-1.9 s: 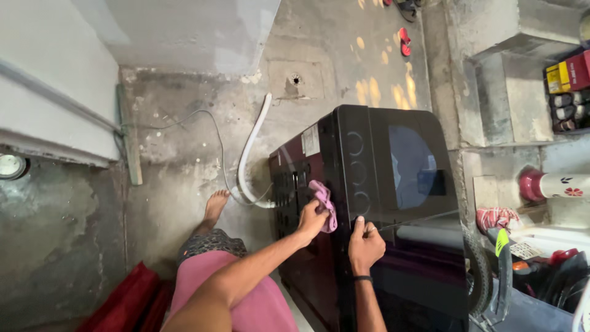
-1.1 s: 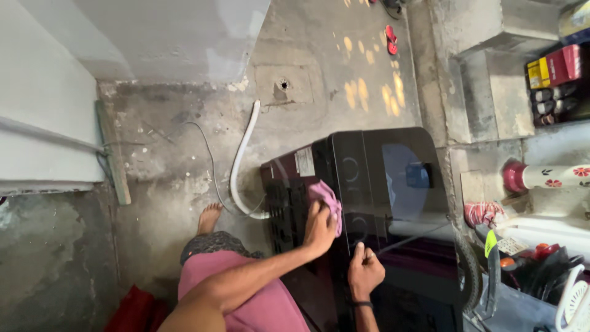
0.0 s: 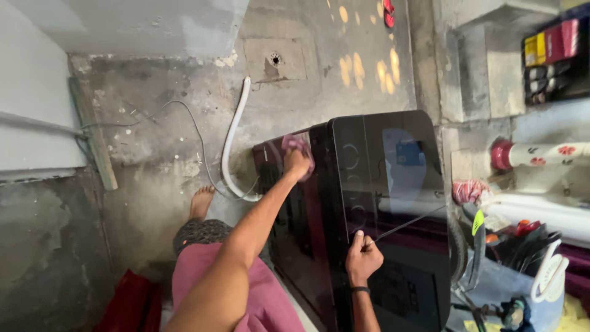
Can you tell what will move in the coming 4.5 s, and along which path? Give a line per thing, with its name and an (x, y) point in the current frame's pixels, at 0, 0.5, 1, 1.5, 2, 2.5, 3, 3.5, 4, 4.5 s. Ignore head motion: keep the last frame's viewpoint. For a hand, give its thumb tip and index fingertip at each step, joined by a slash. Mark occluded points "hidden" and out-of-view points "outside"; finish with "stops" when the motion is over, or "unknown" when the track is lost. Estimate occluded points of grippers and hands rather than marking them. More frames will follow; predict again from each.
pink cleaning cloth: (297, 150) (310, 223) (306, 193) (297, 127) (299, 176) (307, 229) (312, 258) (315, 217) (323, 269) (323, 306)
left hand: (309, 161)/(306, 156) (319, 223)/(319, 219) (310, 201)/(310, 189) (299, 142)/(297, 122) (302, 192)/(297, 177) (310, 243)/(309, 234) (315, 260)/(315, 252) (319, 232)/(317, 219) (328, 279)/(325, 267) (328, 311)/(325, 301)
right hand: (362, 231)/(360, 251) (361, 233)/(360, 253) (360, 232)/(359, 252) (360, 229)/(361, 250) (361, 229)/(362, 250) (359, 234)/(360, 252) (360, 234)/(362, 252) (365, 245)/(364, 254) (376, 277)/(371, 287) outside

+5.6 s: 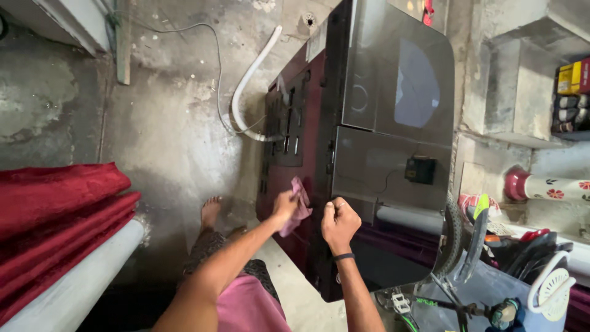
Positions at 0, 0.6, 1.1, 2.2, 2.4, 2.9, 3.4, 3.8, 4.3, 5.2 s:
pink cleaning cloth: (297, 206) (298, 199) (320, 153) (313, 263) (299, 271) (297, 236) (279, 218) (287, 235) (300, 260) (273, 215)
left hand: (300, 193)/(299, 198) (300, 187)/(304, 188) (319, 150)/(319, 143) (309, 279)/(308, 267) (299, 268)/(297, 264) (300, 243)/(294, 228) (280, 223)/(280, 223) (291, 243)/(287, 232) (301, 270)/(300, 254) (278, 227)/(273, 219)
right hand: (331, 201)/(333, 212) (331, 199)/(335, 211) (330, 201)/(336, 213) (342, 207)/(336, 216) (341, 205)/(335, 215) (333, 202)/(331, 213) stops

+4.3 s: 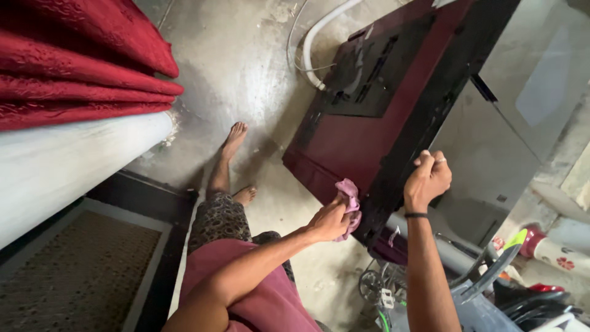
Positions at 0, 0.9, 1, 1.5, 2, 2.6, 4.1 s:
pink cleaning cloth: (348, 207) (316, 160) (315, 162) (339, 201) (364, 179) (353, 140) (396, 118)
left hand: (347, 216)/(350, 201) (318, 173)/(314, 164) (317, 174)/(313, 165) (335, 216)/(344, 195) (362, 190)/(372, 182) (353, 152)/(352, 134) (383, 139)/(391, 123)

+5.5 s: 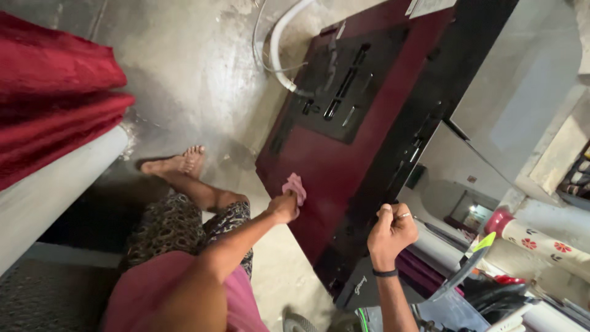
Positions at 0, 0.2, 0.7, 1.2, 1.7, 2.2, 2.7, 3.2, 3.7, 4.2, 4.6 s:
pink cleaning cloth: (294, 189) (307, 202) (347, 184) (327, 146) (298, 196) (355, 171) (316, 219) (398, 139) (376, 203) (377, 160) (351, 210)
left hand: (297, 209)/(296, 196) (306, 223)/(309, 210) (340, 206)/(356, 181) (326, 166)/(326, 152) (297, 210)/(295, 209) (348, 188)/(350, 173) (310, 234)/(317, 218) (393, 150)/(393, 144) (365, 228)/(372, 214) (375, 184)/(376, 163) (339, 231)/(346, 220)
right hand: (389, 205)/(385, 218) (389, 205)/(385, 220) (391, 206)/(385, 217) (390, 205)/(386, 219) (390, 206)/(384, 217) (392, 205)/(385, 218) (391, 207)/(385, 219) (391, 206)/(386, 220) (396, 210)/(390, 223) stops

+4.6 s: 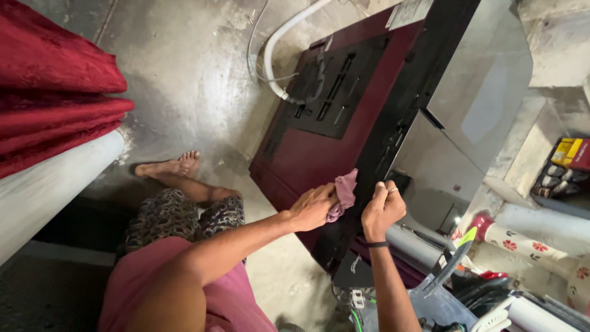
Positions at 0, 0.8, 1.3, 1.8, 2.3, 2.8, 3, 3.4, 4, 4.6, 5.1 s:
pink cleaning cloth: (344, 193) (325, 218) (367, 168) (334, 229) (330, 241) (344, 221) (335, 240) (309, 259) (342, 247) (285, 270) (299, 210)
left hand: (334, 212)/(339, 201) (323, 234)/(326, 223) (359, 194)/(364, 176) (323, 249)/(331, 240) (318, 266)/(326, 256) (333, 241)/(338, 233) (324, 262)/(331, 250) (308, 269)/(315, 264) (335, 270)/(341, 255) (304, 268)/(311, 251) (299, 203)/(306, 207)

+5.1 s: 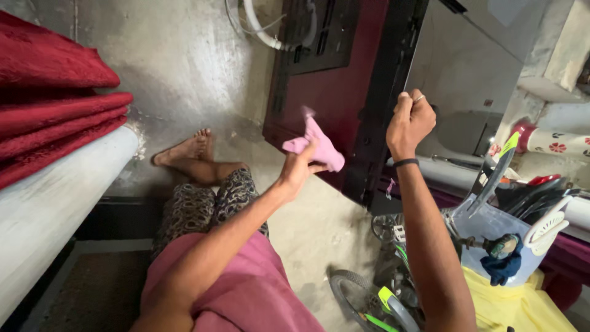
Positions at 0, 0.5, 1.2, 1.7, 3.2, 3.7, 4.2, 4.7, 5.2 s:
pink cleaning cloth: (316, 145) (346, 183) (348, 176) (342, 178) (362, 120) (351, 167) (381, 81) (359, 119) (368, 64)
left hand: (314, 138)/(323, 141) (364, 198)/(360, 193) (365, 196)/(362, 185) (356, 208)/(353, 198) (376, 141)/(381, 141) (360, 185)/(368, 179) (381, 105)/(394, 86) (363, 143)/(375, 130) (376, 81)/(384, 56)

